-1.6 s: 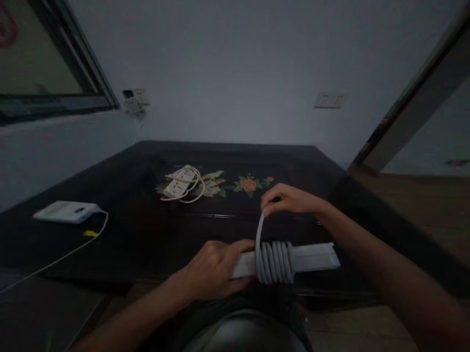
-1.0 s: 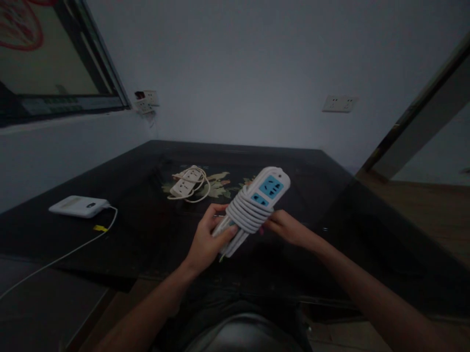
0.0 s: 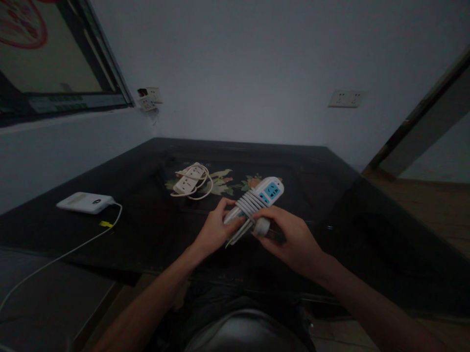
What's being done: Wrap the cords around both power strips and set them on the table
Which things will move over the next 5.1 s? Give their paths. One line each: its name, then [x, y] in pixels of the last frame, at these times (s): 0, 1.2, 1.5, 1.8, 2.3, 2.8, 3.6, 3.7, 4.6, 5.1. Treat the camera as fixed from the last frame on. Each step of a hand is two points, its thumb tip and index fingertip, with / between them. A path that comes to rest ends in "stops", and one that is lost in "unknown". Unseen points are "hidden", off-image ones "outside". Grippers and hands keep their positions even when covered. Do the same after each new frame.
white power strip with blue sockets: [253, 205] [258, 235] [259, 235] [260, 236] [258, 231] [259, 231] [252, 236] [251, 235] [256, 234] [249, 232]
left hand: [245, 218]/[237, 207] [246, 245]/[247, 224] [248, 256]/[251, 230] [255, 252]/[252, 230] [248, 252]/[247, 227] [249, 246]/[250, 226] [255, 261]/[259, 245] [251, 259]/[257, 246] [257, 256]/[254, 236] [249, 257]/[246, 230]
right hand: [258, 233]/[250, 222] [248, 242]/[247, 224] [247, 246]/[247, 226] [248, 249]/[250, 229] [259, 249]/[263, 236] [256, 251]/[261, 232] [269, 265]/[290, 237] [272, 264]/[295, 240] [266, 268]/[263, 255] [275, 259]/[273, 248]

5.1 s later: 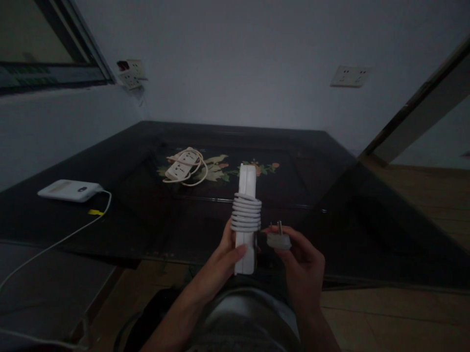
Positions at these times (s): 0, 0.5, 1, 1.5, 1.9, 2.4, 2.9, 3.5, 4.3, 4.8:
white power strip with blue sockets: [246, 216] [251, 216] [255, 221] [255, 221] [250, 219] [252, 219] [265, 230] [268, 234] [266, 232] [252, 239]
left hand: [246, 241]/[243, 215] [253, 245]/[238, 213] [249, 243]/[241, 211] [252, 250]/[241, 211] [252, 253]/[234, 207] [256, 253]/[235, 210] [260, 261]/[250, 217] [260, 270]/[249, 221] [266, 289]/[245, 219] unknown
right hand: [272, 243]/[271, 231] [275, 238]/[273, 228] [268, 247]/[268, 233] [265, 254]/[263, 239] [263, 253]/[264, 240] [259, 253]/[266, 232] [256, 272]/[260, 225] [250, 272]/[250, 231] [248, 283]/[275, 210] [234, 285]/[255, 230]

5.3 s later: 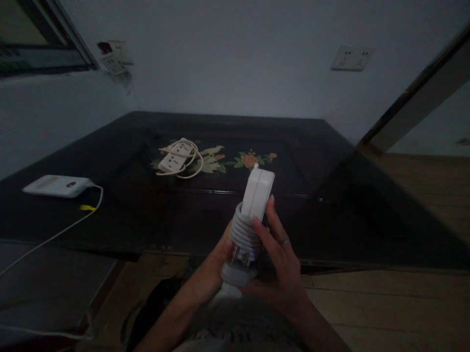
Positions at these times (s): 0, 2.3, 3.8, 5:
white power strip with blue sockets: [248, 230] [236, 230] [231, 218] [273, 200]
left hand: [227, 236]/[243, 216] [222, 218]/[246, 221] [210, 200]/[219, 195] [253, 224]/[244, 197]
right hand: [233, 277]/[256, 222] [237, 265]/[247, 212] [253, 245]/[249, 216] [278, 225]/[291, 196]

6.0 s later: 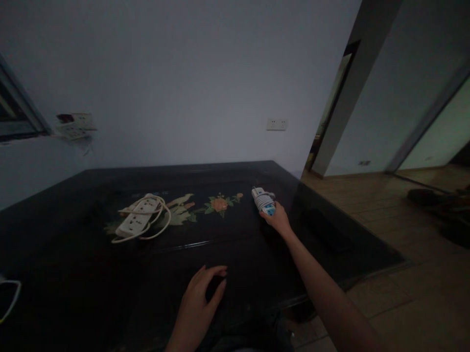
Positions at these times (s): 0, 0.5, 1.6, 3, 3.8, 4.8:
white power strip with cream cord: [139, 217] [139, 217] [139, 217] [147, 216] [212, 241] [211, 242]
left hand: [223, 280]/[227, 270] [223, 280]/[227, 270] [229, 274]/[234, 264] [143, 217]/[127, 209] [205, 248]/[203, 223] [193, 236]/[196, 238]

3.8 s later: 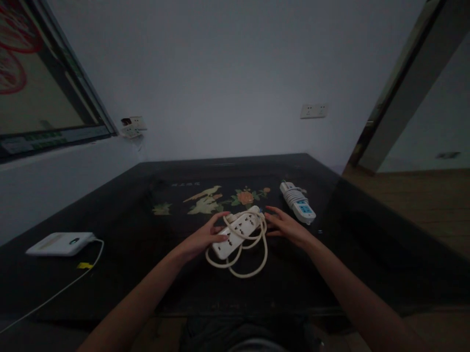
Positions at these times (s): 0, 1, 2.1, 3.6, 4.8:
white power strip with cream cord: [237, 233] [237, 234] [237, 229] [235, 223] [233, 230]
left hand: [231, 238]/[230, 214] [220, 225]/[223, 227] [223, 222]/[225, 220] [221, 209]/[223, 209] [228, 210]/[229, 220]
right hand: [265, 213]/[264, 208] [261, 218]/[261, 213] [259, 220]/[259, 212] [259, 220]/[260, 201] [240, 214]/[240, 215]

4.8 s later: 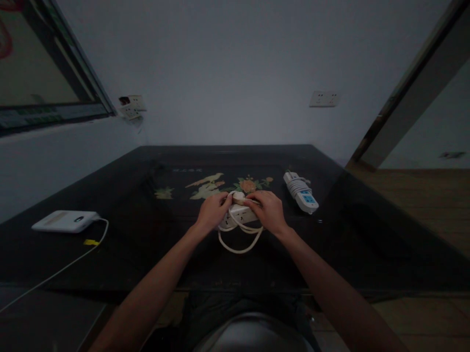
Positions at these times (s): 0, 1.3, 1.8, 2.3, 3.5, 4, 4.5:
white power strip with cream cord: [238, 214] [232, 206] [228, 217] [228, 216] [228, 209] [227, 212] [227, 216]
left hand: [232, 196]/[232, 205] [222, 199]/[226, 204] [217, 205]/[220, 203] [246, 226]/[251, 225] [234, 207]/[232, 204] [233, 205]/[233, 203] [239, 210]/[239, 203]
right hand: [244, 200]/[244, 201] [265, 187]/[268, 183] [257, 197]/[260, 191] [258, 194]/[262, 180] [276, 183]/[278, 178] [272, 186]/[275, 177] [250, 198]/[259, 192]

